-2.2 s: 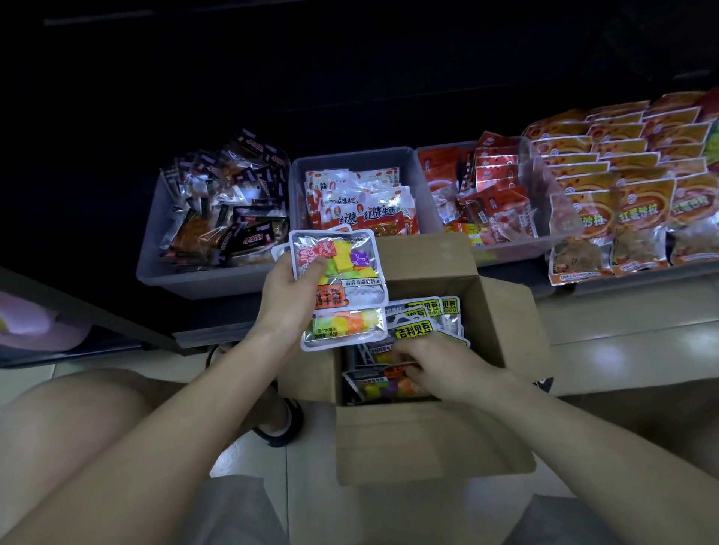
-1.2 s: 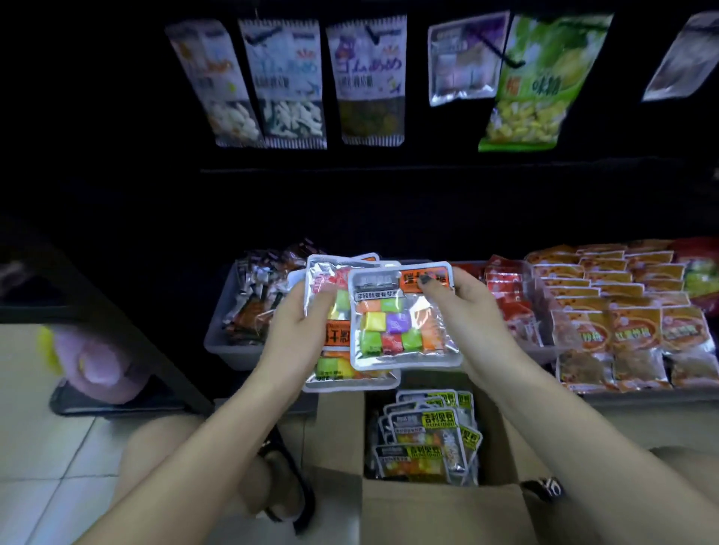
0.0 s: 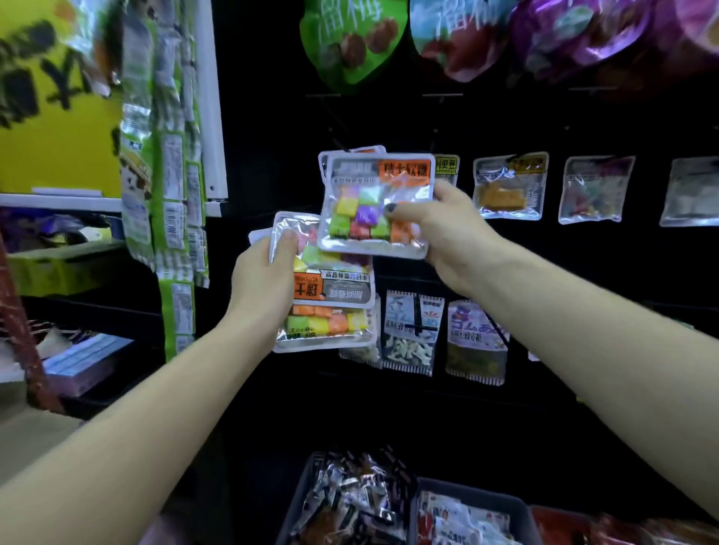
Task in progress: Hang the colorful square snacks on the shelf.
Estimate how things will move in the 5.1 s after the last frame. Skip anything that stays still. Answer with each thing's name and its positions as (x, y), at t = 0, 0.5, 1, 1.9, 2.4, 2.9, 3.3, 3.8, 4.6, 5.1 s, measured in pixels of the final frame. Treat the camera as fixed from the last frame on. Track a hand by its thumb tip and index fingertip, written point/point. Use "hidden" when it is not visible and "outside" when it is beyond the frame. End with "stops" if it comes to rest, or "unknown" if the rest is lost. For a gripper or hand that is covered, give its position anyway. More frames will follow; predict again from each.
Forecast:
orange-label square candy packet: (376, 205) (328, 173) (330, 180) (351, 183) stops
orange-label square candy packet: (327, 267) (332, 266) (342, 276) (346, 273) (361, 258) (372, 253) (382, 271) (375, 275) (382, 303) (379, 216)
orange-label square candy packet: (326, 326) (331, 323) (338, 330) (341, 326) (351, 315) (341, 311) (338, 316) (345, 327) (334, 350) (335, 300)
orange-label square candy packet: (259, 237) (275, 243) (289, 255) (294, 253) (300, 245) (301, 246) (312, 250) (310, 252) (331, 256) (305, 244)
left hand: (292, 223)/(303, 259) (301, 231)/(310, 261) (312, 243)/(312, 273) (317, 241)/(318, 280) (336, 221)/(334, 263) (323, 248)/(321, 265) (322, 254)/(321, 272) (334, 243)/(328, 275) (349, 259)/(327, 284) (311, 234)/(307, 253)
right hand: (385, 219)/(391, 200) (332, 182)/(344, 171) (330, 177)/(354, 169) (367, 210)/(386, 230) (360, 266)/(361, 270) (375, 260)/(379, 251) (382, 273)/(402, 237) (379, 267)/(405, 297) (391, 300)/(393, 287) (384, 228)/(386, 218)

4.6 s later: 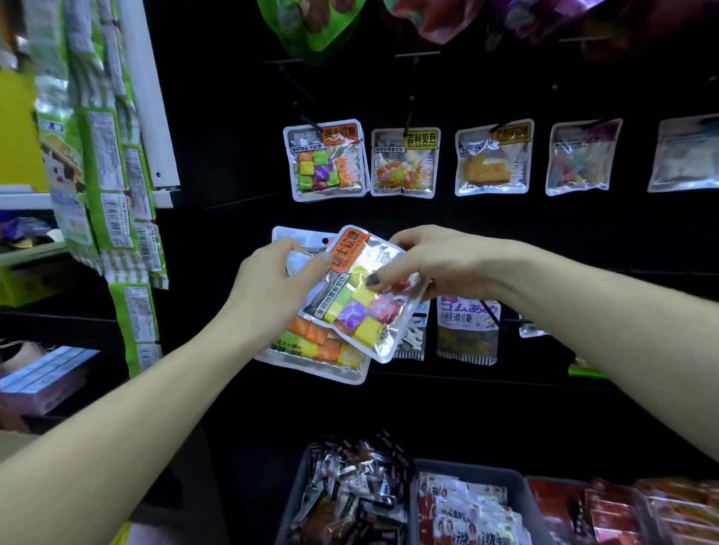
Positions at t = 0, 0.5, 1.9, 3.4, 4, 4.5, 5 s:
orange-label square candy packet: (365, 292) (356, 197) (323, 157) (321, 133) hidden hidden hidden
orange-label square candy packet: (317, 346) (315, 291) (321, 283) (316, 190) (292, 147) (306, 153) (318, 158)
orange-label square candy packet: (306, 244) (278, 233) (306, 223) (301, 276) (290, 268) (289, 276) (287, 267)
left hand: (326, 247)/(305, 275) (283, 221)/(281, 242) (297, 213)/(294, 239) (277, 225)/(283, 262) (271, 220)/(277, 250) (284, 248)/(279, 270) (288, 270)/(279, 252)
right hand: (374, 288)/(377, 273) (362, 210)/(364, 199) (320, 159)/(340, 174) (330, 192)/(328, 188) (302, 152)/(306, 152) unknown

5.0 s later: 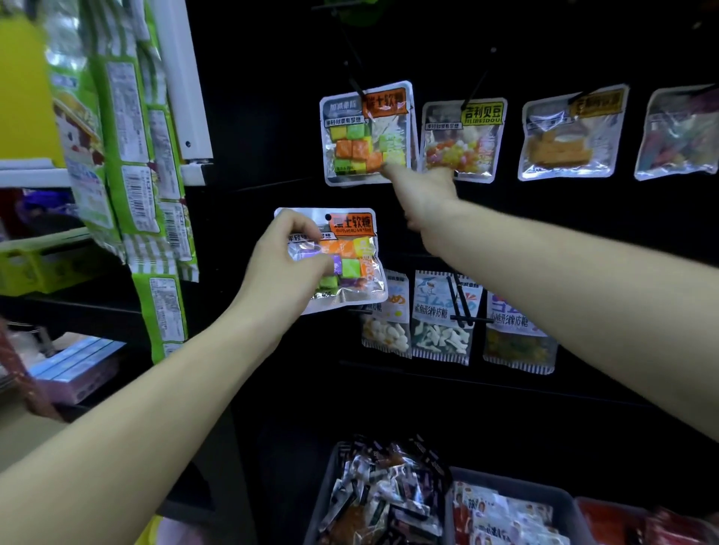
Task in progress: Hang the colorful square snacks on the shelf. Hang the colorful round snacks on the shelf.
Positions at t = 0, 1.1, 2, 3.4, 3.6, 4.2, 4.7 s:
orange-label square candy packet: (334, 260) (347, 113) (364, 132) (382, 164) stops
left hand: (331, 262)/(321, 241) (331, 113)/(290, 79) (349, 137)/(320, 119) (401, 233)/(377, 205) (514, 443)/(510, 419) outside outside
right hand: (382, 160)/(422, 175) (379, 124)/(387, 110) (386, 132)/(424, 97) (432, 227)/(455, 183) (540, 402)/(523, 347) outside outside

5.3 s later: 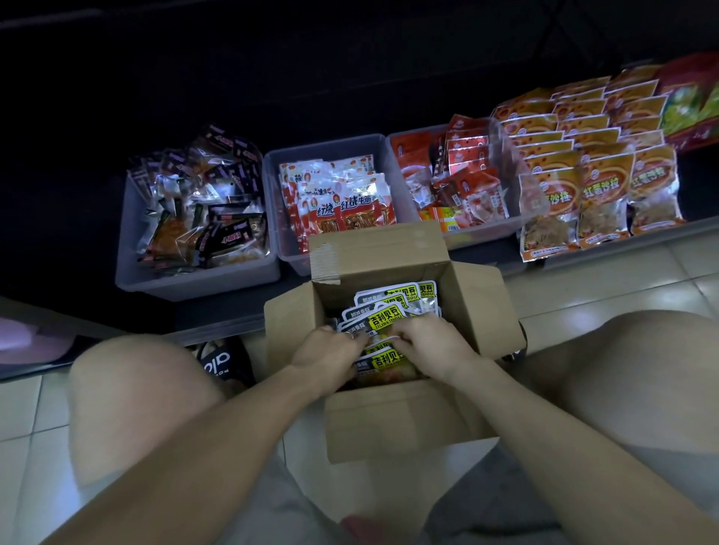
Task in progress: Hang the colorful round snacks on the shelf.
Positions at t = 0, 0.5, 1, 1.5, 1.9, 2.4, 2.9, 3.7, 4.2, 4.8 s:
yellow-label jelly bean packet: hidden (383, 354) (377, 357) (383, 337) (392, 284) (365, 221) (278, 56) hidden hidden hidden
yellow-label jelly bean packet: hidden hidden hidden hidden (344, 241) (286, 167) outside hidden hidden hidden
yellow-label jelly bean packet: hidden hidden hidden hidden (327, 251) (259, 153) outside hidden hidden hidden
left hand: (354, 360)/(361, 336) (354, 336)/(352, 332) (345, 333)/(352, 331) (360, 322)/(355, 287) (357, 267)/(367, 269) (301, 220)/(299, 177) outside unknown
right hand: (393, 336)/(398, 341) (401, 354)/(411, 297) (389, 356)/(393, 332) (401, 327)/(394, 328) (408, 287)/(397, 274) (387, 204)/(391, 196) outside unknown

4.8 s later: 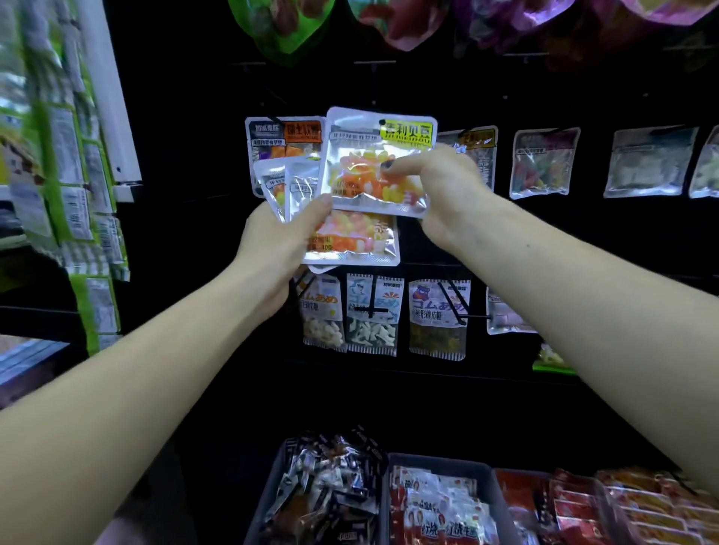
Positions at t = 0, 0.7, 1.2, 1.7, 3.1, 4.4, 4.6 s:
yellow-label jelly bean packet: (377, 162) (367, 147) (373, 159) (375, 161) hidden hidden hidden
yellow-label jelly bean packet: (348, 231) (330, 238) (336, 255) (338, 261) (372, 146) (374, 158) (374, 160)
yellow-label jelly bean packet: (273, 185) (273, 206) (297, 216) (300, 224) (328, 229) (326, 235) (331, 235)
left hand: (326, 181)/(296, 193) (317, 209)/(290, 215) (328, 225)/(301, 231) (331, 238)/(317, 246) (304, 222)/(315, 232) (311, 225)/(322, 231) (315, 226)/(326, 232)
right hand: (377, 176)/(390, 160) (371, 156)/(383, 146) (377, 163)/(387, 172) (381, 161)/(389, 182) (390, 155)/(397, 145) unknown

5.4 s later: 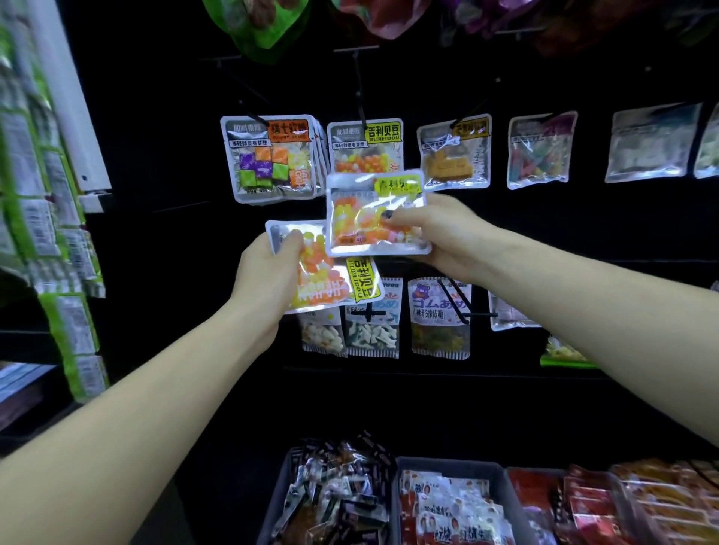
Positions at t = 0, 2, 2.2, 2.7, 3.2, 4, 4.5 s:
yellow-label jelly bean packet: (376, 212) (355, 162) (363, 146) (363, 146) hidden hidden hidden
yellow-label jelly bean packet: (326, 270) (329, 248) (328, 241) (349, 189) (355, 137) stops
left hand: (295, 229)/(301, 249) (309, 246)/(292, 255) (312, 241)/(298, 245) (334, 203)/(327, 189) (333, 148)/(318, 142) (338, 142)/(324, 141) (339, 136)/(323, 141)
right hand: (383, 228)/(380, 215) (367, 165)/(392, 176) (390, 181)/(394, 221) (395, 183)/(395, 179) (402, 144)/(400, 138) (408, 150)/(404, 144) (406, 145)/(404, 143)

